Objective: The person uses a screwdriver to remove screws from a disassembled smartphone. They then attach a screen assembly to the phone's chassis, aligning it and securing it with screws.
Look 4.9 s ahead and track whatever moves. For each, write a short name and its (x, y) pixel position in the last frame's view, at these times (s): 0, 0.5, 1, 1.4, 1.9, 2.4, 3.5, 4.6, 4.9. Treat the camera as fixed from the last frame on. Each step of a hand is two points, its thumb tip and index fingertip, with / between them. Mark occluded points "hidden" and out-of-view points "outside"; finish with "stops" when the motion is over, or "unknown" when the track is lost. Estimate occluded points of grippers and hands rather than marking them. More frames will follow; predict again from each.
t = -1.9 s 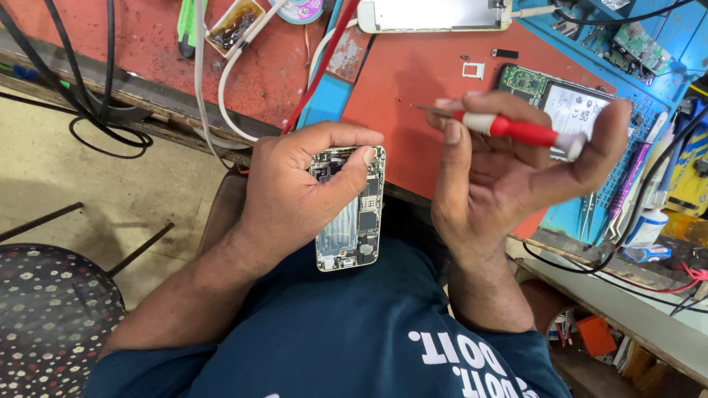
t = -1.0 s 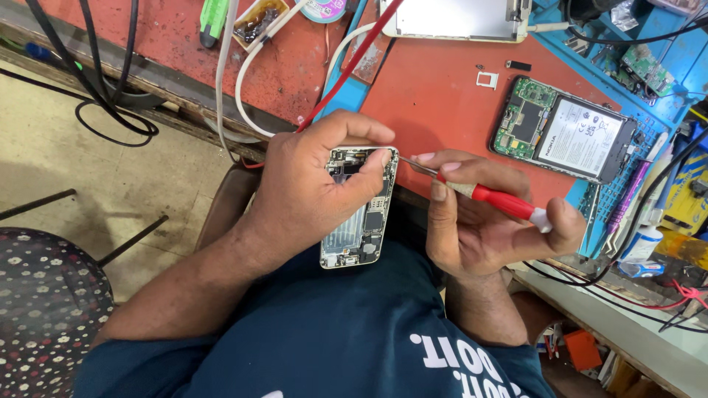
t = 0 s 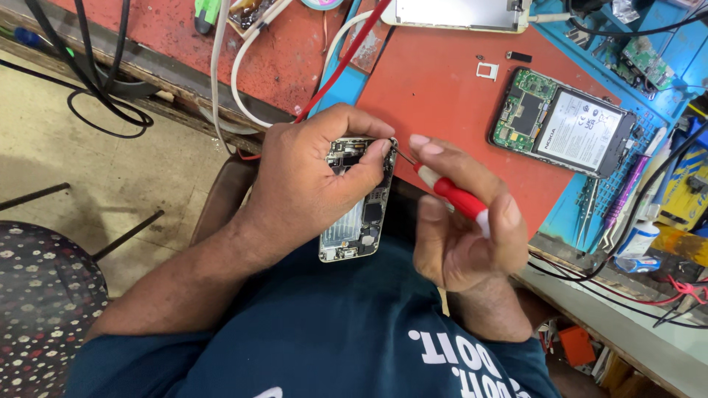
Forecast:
open silver phone chassis: (356, 201) (349, 203) (348, 204) (348, 208) (350, 202) (347, 204) (366, 211) stops
red and white screwdriver: (446, 188) (433, 184) (450, 173) (446, 179) (442, 176) (437, 177) (488, 108) (480, 174) (470, 179)
left hand: (385, 146)/(385, 129) (379, 150)/(378, 133) (378, 152)/(377, 136) (380, 154)/(375, 139) (377, 148)/(376, 131) (375, 145)/(376, 130) (377, 164)/(389, 139) (384, 167)/(387, 134) (384, 169)/(386, 137)
right hand: (427, 190)/(505, 205) (431, 200)/(489, 193) (453, 187)/(498, 194) (448, 184)/(511, 188) (421, 173)/(499, 200) (410, 166)/(482, 190) (455, 109)/(557, 95) (448, 165)/(554, 173) (436, 172)/(529, 181)

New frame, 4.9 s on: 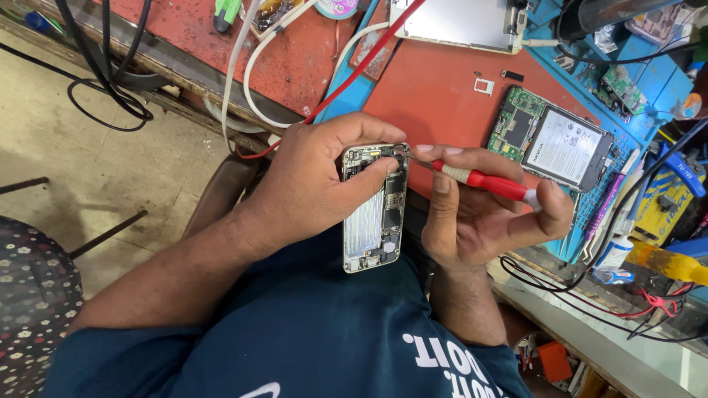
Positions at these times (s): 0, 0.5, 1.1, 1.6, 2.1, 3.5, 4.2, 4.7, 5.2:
red and white screwdriver: (476, 179) (472, 177) (450, 198) (486, 177) (489, 177) (475, 180) (457, 179) (447, 163) (437, 173)
left hand: (394, 166)/(396, 136) (392, 166)/(396, 137) (391, 169)/(400, 139) (394, 166)/(396, 141) (395, 164)/(389, 151) (395, 166)/(393, 122) (392, 164)/(397, 128) (390, 165)/(396, 127) (388, 164)/(392, 123)
right hand: (442, 172)/(533, 182) (442, 171)/(530, 181) (424, 178)/(493, 218) (450, 169)/(559, 182) (455, 169)/(564, 174) (443, 172)/(550, 186) (423, 167)/(514, 186) (423, 168)/(501, 144) (437, 180)/(488, 168)

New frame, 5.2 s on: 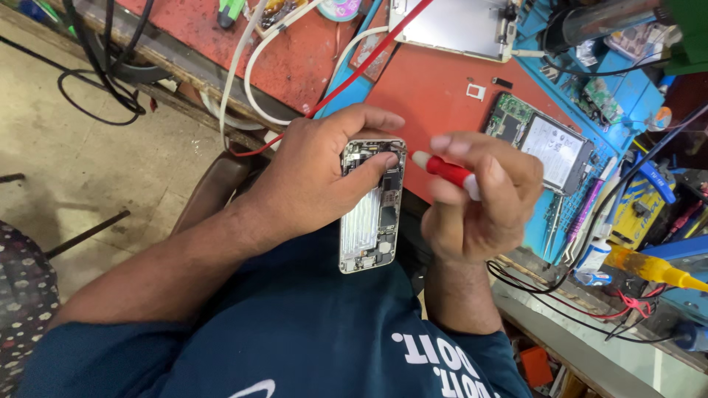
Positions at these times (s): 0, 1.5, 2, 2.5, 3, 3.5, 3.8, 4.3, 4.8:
open silver phone chassis: (372, 206) (379, 244) (437, 212) (467, 145) (475, 204) (445, 192) stops
red and white screwdriver: (439, 167) hidden (608, 120) (639, 155) (521, 229) (519, 135) (544, 141) (588, 152) (588, 152)
opened Nokia phone with battery: (539, 144) (539, 144) (633, 113) (643, 129) (632, 147) stops
small black rectangular phone part: (502, 83) (502, 83) (502, 83) (502, 83) (502, 83) (502, 83) (577, 35) (526, 97) (483, 150)
left hand: (389, 160)/(394, 121) (376, 194)/(392, 170) (421, 179)/(441, 141) (436, 156)/(420, 123) (459, 206)/(463, 163) (450, 155)/(465, 126) (452, 152)/(467, 124) (449, 150)/(472, 133) (451, 151)/(470, 137)
right hand: (438, 175)/(491, 161) (535, 138)/(595, 84) (569, 156)/(638, 73) (599, 162)/(668, 130) (511, 196)/(518, 167) (553, 139)/(567, 110) (553, 53)/(560, 31) (562, 138)/(574, 124) (471, 164)/(515, 140)

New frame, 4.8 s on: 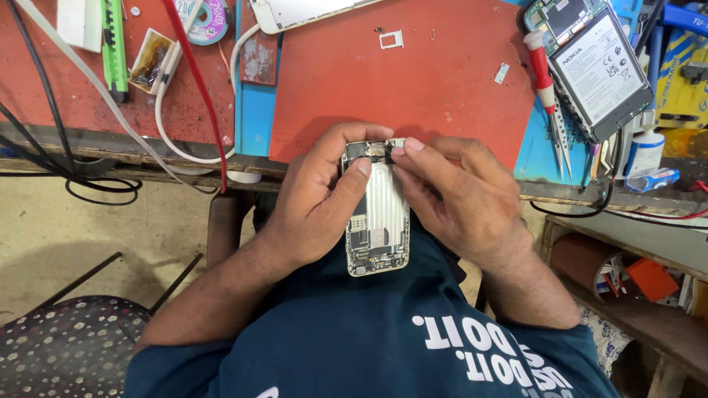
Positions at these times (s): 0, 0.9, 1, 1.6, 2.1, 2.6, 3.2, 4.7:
open silver phone chassis: (376, 208) (366, 210) (367, 210) (371, 216) (370, 214) (366, 216) (367, 216) (354, 210)
red and white screwdriver: (544, 86) (544, 86) (544, 86) (544, 86) (544, 86) (544, 86) (544, 86) (515, 110)
small black rectangular phone part: (385, 158) (384, 163) (386, 162) (380, 173) (385, 171) (390, 173) (398, 176) hidden
left hand: (367, 163)/(385, 138) (378, 174)/(376, 144) (379, 174)/(374, 144) (376, 183)/(383, 151) (380, 173)/(380, 149) (379, 175)/(378, 157) (379, 178)/(374, 160) (363, 166)/(366, 143)
right hand: (398, 164)/(411, 135) (541, 132)/(558, 127) (506, 150)/(515, 143) (396, 181)/(403, 168) (402, 187)/(408, 175) (423, 196)/(421, 184) (533, 116)/(546, 103) (468, 107)/(601, 94)

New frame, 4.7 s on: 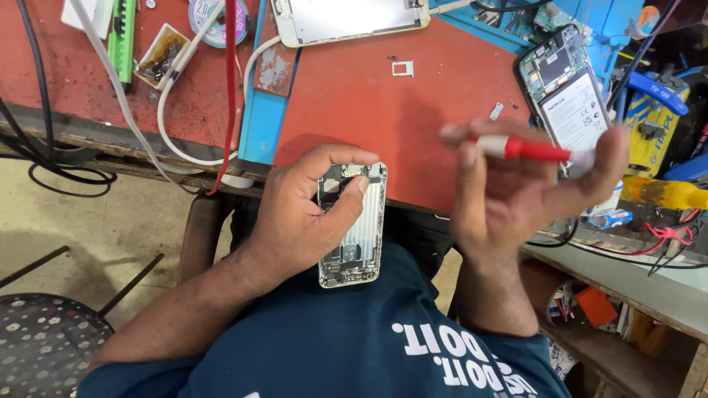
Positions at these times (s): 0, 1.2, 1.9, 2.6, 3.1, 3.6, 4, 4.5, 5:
red and white screwdriver: (514, 148) (512, 93) (502, 141) (464, 163) (462, 168) (459, 177) (457, 178) (471, 182) (468, 180)
right hand: (469, 139)/(595, 145) (473, 90)/(568, 85) (469, 142)/(577, 115) (429, 175)/(519, 128) (427, 176)/(519, 136) (422, 182)/(508, 158) (421, 182)/(504, 159) (435, 185)/(523, 163) (430, 182)/(510, 171)

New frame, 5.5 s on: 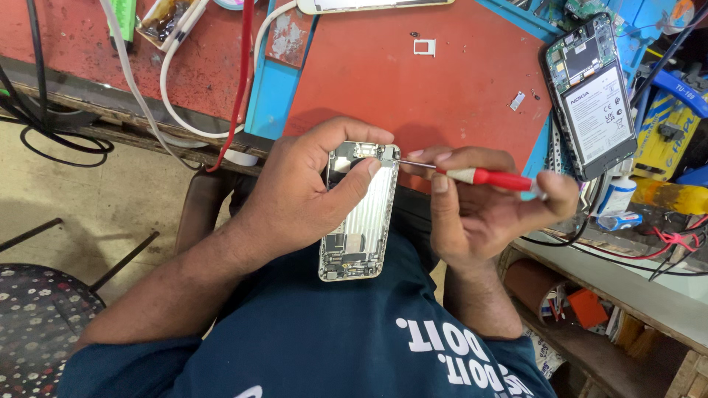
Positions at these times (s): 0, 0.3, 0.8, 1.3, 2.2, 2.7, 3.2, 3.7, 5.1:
open silver phone chassis: (358, 211) (360, 210) (360, 210) (365, 212) (370, 206) (375, 212) (381, 210) (381, 206) (383, 205)
red and white screwdriver: (480, 177) (443, 187) (448, 186) (460, 196) (435, 190) (592, 84) (551, 49) (539, 117) (502, 170)
left hand: (373, 168)/(387, 144) (375, 165)/(386, 138) (375, 164)/(389, 137) (378, 166)/(391, 142) (381, 161)/(388, 134) (387, 166)/(397, 138) (393, 167)/(403, 142) stops
right hand: (439, 170)/(528, 170) (423, 188)/(479, 186) (454, 196)/(512, 160) (454, 197)/(504, 159) (422, 215)/(422, 167) (542, 91)/(682, 74) (515, 55)/(618, 32) (507, 117)/(617, 86) (464, 166)/(568, 153)

